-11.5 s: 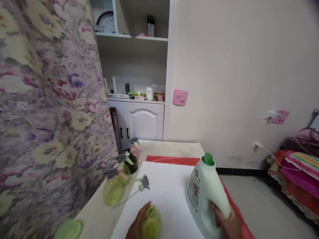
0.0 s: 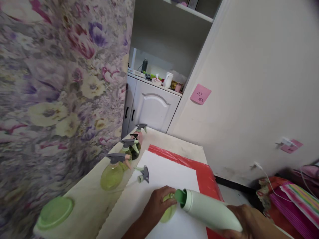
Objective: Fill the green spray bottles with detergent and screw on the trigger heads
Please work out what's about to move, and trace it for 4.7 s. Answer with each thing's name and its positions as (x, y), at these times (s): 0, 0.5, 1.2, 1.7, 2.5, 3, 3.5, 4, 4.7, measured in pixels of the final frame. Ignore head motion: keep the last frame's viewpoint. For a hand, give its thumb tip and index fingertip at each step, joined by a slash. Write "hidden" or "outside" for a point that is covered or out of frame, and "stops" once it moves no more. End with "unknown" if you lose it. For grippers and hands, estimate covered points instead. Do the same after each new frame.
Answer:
right hand: (226, 238)/(226, 230) (223, 235)/(226, 229) (224, 235)/(226, 229) (224, 235)/(227, 230) (223, 233)/(227, 229) (223, 234)/(227, 229) (223, 233)/(228, 230) (223, 232)/(229, 230) outside/(228, 238)

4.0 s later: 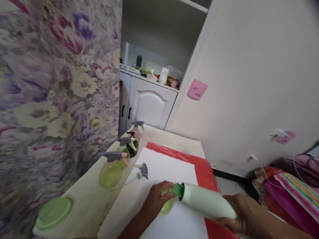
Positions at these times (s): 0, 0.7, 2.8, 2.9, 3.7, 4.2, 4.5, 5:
pale green detergent jug: (207, 202) (207, 209) (180, 159) stops
translucent green spray bottle: (167, 203) (167, 202) (167, 197) (166, 199) (163, 198) (164, 200) (164, 213) (163, 215)
grey trigger head with tube: (143, 171) (143, 171) (143, 171) (143, 171) (143, 168) (156, 170) (153, 171) (157, 174)
left hand: (174, 195)/(177, 189) (173, 193)/(177, 189) (167, 196)/(168, 181) (163, 187)/(165, 179) (137, 176)/(140, 171) (154, 181)/(153, 173) (159, 185)/(158, 174) (168, 191)/(163, 175)
right hand: (219, 221)/(224, 219) (218, 228)/(224, 226) (182, 205)/(186, 195) unknown

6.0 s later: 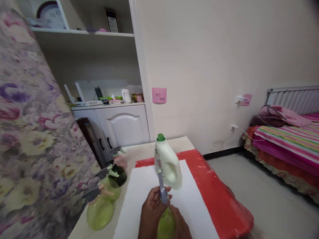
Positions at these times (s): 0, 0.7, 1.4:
grey trigger head with tube: (162, 188) (161, 201) (160, 202)
left hand: (170, 197)/(165, 190) (167, 212)/(164, 201) (167, 215)/(165, 204)

